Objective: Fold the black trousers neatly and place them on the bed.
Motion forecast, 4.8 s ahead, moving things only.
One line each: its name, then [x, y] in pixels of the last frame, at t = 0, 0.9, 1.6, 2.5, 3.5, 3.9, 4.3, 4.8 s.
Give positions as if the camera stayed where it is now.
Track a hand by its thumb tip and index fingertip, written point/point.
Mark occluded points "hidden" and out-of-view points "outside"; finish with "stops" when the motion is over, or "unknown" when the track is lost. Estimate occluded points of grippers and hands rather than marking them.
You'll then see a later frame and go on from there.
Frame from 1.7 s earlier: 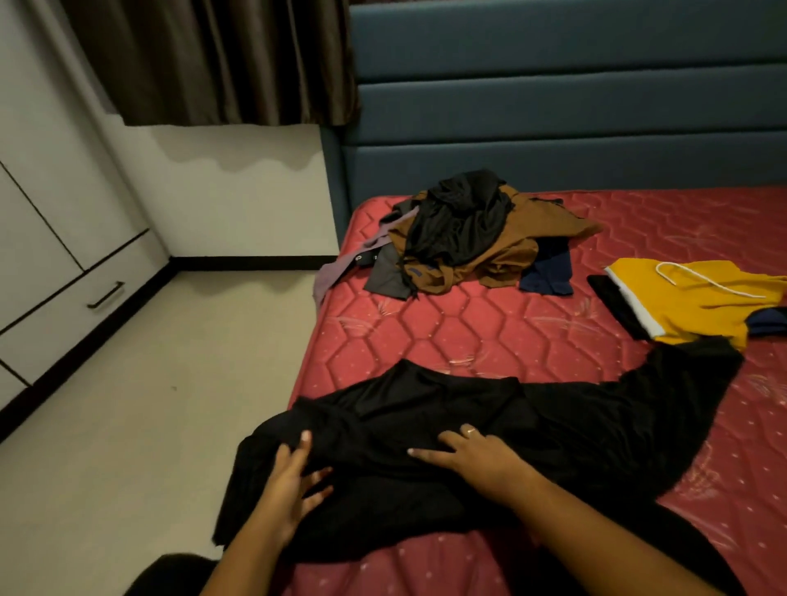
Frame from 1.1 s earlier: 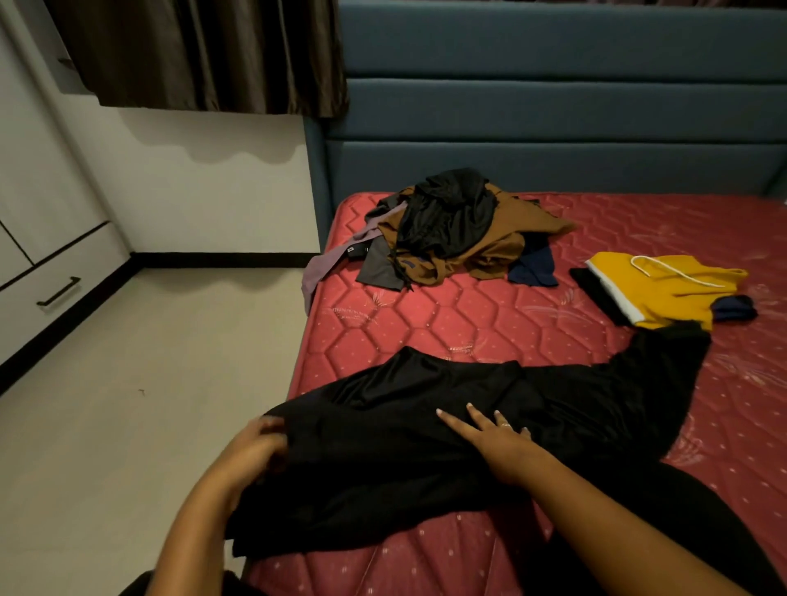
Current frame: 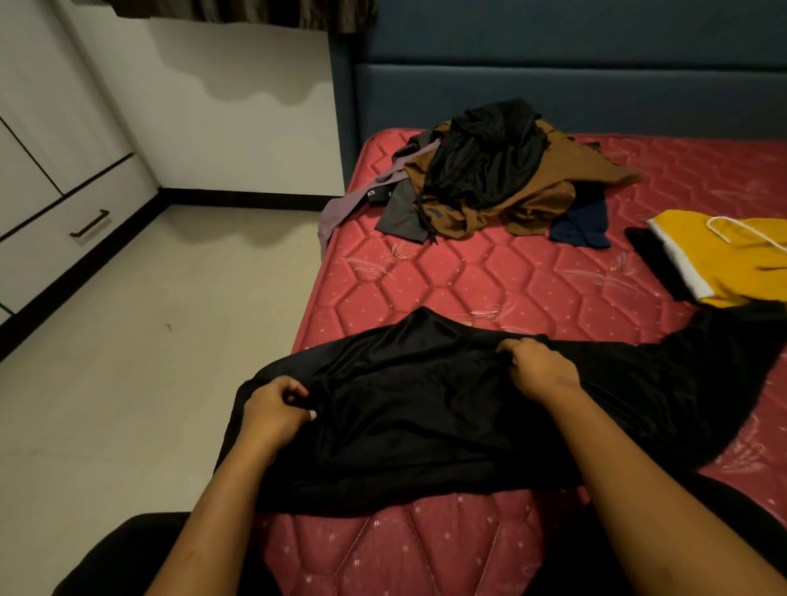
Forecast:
black trousers: [455, 412] [454, 411] [490, 401] [516, 404] [468, 409] [502, 410] [515, 402] [554, 407]
left hand: [310, 417]/[308, 399] [312, 406]/[320, 371] [469, 304]/[456, 234] [410, 435]/[381, 367] [335, 405]/[339, 370] [487, 341]/[497, 326] [486, 352]/[470, 342] [606, 347]/[585, 336]
right hand: [516, 365]/[495, 347] [518, 344]/[500, 317] [562, 378]/[571, 344] [650, 437]/[645, 435] [538, 347]/[518, 330] [584, 363]/[582, 334] [627, 357]/[607, 324] [719, 373]/[760, 354]

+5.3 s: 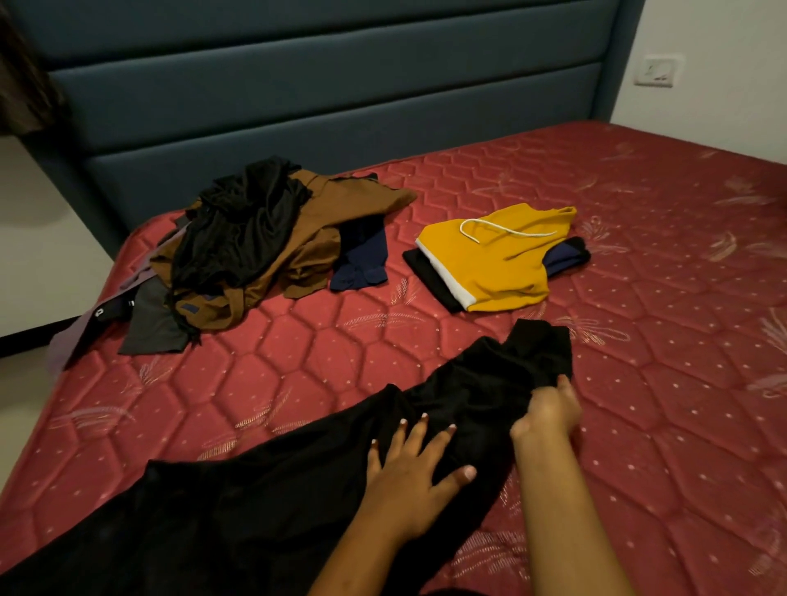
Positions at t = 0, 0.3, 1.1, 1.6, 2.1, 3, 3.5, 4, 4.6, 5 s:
black trousers: [332, 492] [310, 502] [147, 595] outside outside outside [204, 591] outside outside outside
left hand: [475, 475]/[454, 418] [395, 413]/[399, 398] [246, 529]/[215, 493] [206, 564]/[153, 523] [249, 579]/[234, 553] [229, 472]/[199, 405] [314, 542]/[283, 476] [310, 541]/[281, 454] [341, 551]/[311, 487] outside
right hand: [533, 378]/[558, 358] [489, 369]/[551, 336] [371, 464]/[362, 417] [384, 452]/[359, 397] [246, 544]/[244, 485] [210, 586]/[217, 524] [451, 499]/[454, 482] [431, 485]/[422, 489] [446, 444]/[425, 397] [62, 588]/[75, 498]

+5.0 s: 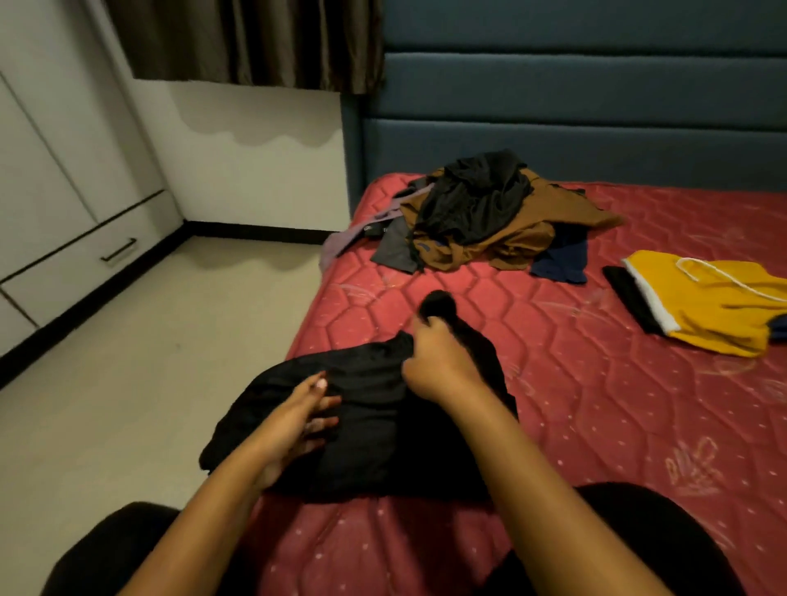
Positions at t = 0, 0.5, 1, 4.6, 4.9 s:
black trousers: [375, 418] [363, 434] [350, 434] [728, 410] [742, 414]
left hand: [327, 383]/[333, 369] [303, 410]/[312, 374] [288, 402]/[283, 364] [685, 390]/[669, 357] [665, 423]/[647, 381]
right hand: [410, 360]/[412, 321] [361, 419]/[355, 364] [311, 434]/[312, 394] outside outside

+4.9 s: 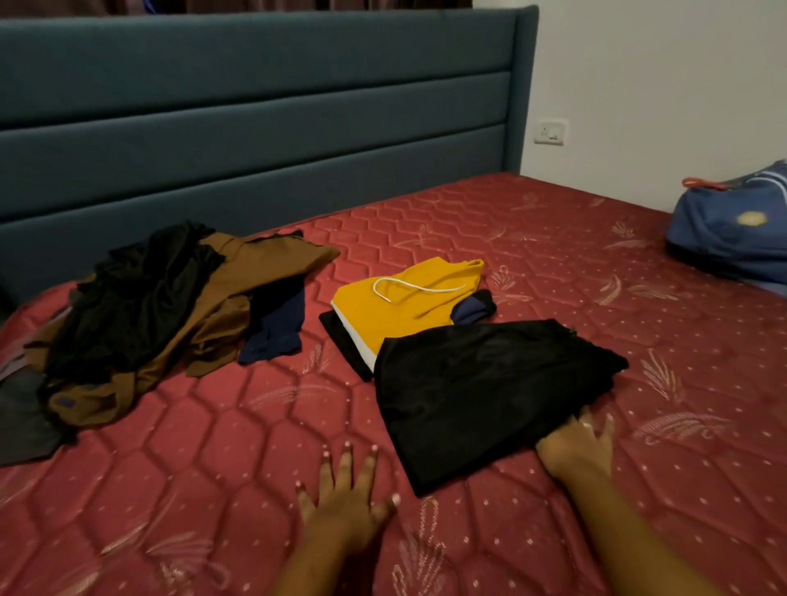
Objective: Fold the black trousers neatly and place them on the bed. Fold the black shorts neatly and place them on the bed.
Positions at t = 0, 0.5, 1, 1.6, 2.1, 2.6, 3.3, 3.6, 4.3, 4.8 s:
black trousers: [486, 391] [469, 373] stops
black shorts: [132, 299] [132, 299] [132, 299] [61, 331] outside outside outside outside outside outside
left hand: [396, 497]/[373, 447] outside/[67, 547] outside outside outside outside outside outside outside outside
right hand: [536, 430]/[544, 403] [224, 495]/[241, 473] [56, 396]/[73, 378] outside outside outside outside outside outside outside

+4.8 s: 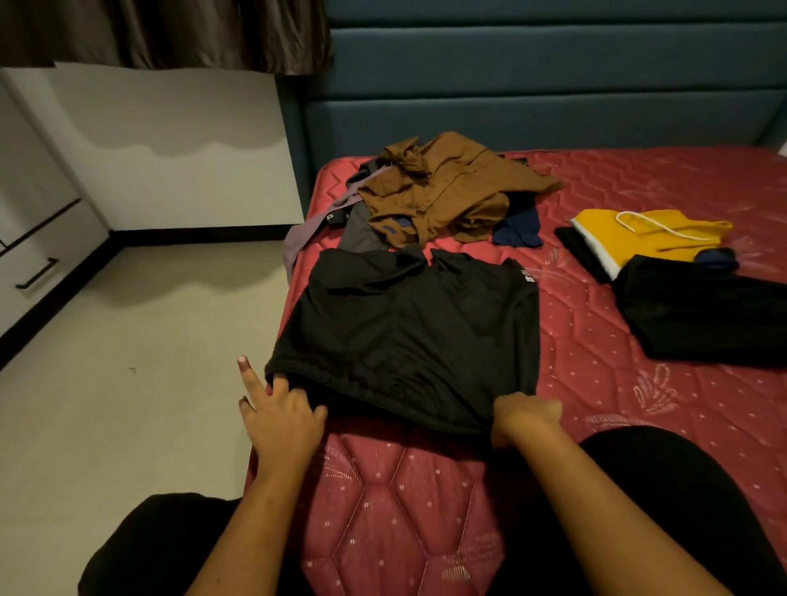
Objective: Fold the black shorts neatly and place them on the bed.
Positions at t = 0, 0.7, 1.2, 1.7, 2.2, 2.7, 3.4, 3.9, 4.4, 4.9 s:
black shorts: [412, 338] [399, 358] [398, 353] [393, 355] [376, 353] [374, 339] [368, 339] [370, 263] [363, 220] [360, 160]
left hand: [314, 405]/[291, 389] [261, 396]/[236, 394] [270, 396]/[271, 397] [271, 397]/[224, 386] [319, 374]/[275, 331] [342, 349]/[320, 293] [381, 351]/[327, 304] [340, 222]/[294, 133] outside outside
right hand: [505, 432]/[505, 416] [489, 474]/[452, 431] [445, 436]/[426, 420] [473, 459]/[458, 411] [426, 367]/[404, 347] [346, 300]/[342, 279] [345, 310]/[332, 271] [348, 117]/[340, 76] outside outside

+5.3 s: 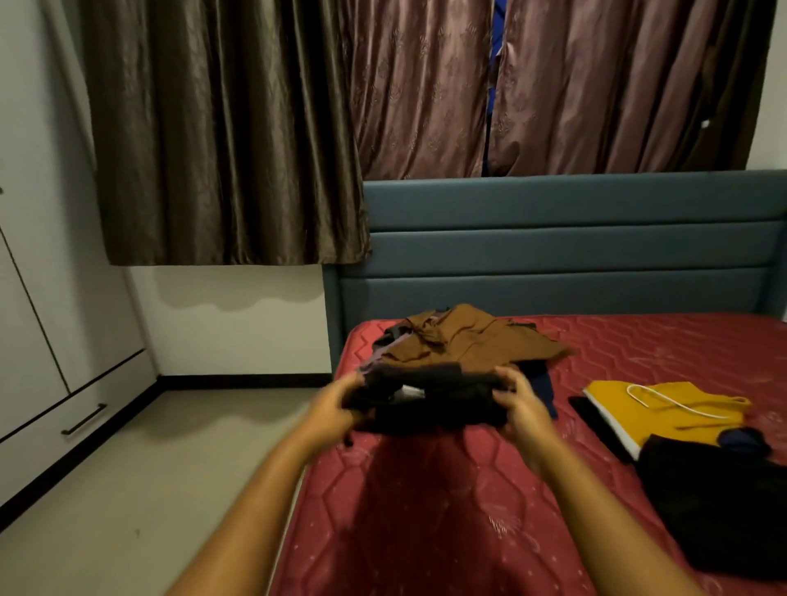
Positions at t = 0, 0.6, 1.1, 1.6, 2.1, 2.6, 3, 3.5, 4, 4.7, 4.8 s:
black shorts: [428, 399] [438, 592] [436, 569] [440, 577] [429, 568] [430, 567] [431, 568] [430, 566] [432, 563] [431, 550] [426, 540]
left hand: [368, 423]/[374, 392] outside [379, 496]/[377, 481] [382, 515]/[366, 501] [388, 586]/[374, 523] [370, 593]/[380, 560] outside/[409, 571] [420, 560]/[415, 533] outside/[397, 579] outside/[363, 590] outside/[356, 583]
right hand: [495, 398]/[489, 372] outside [498, 492]/[491, 466] [487, 498]/[496, 480] [465, 549]/[475, 504] [469, 564]/[476, 556] [459, 562]/[460, 544] [440, 560]/[435, 538] [476, 537]/[473, 506] outside/[424, 561] outside/[443, 554]

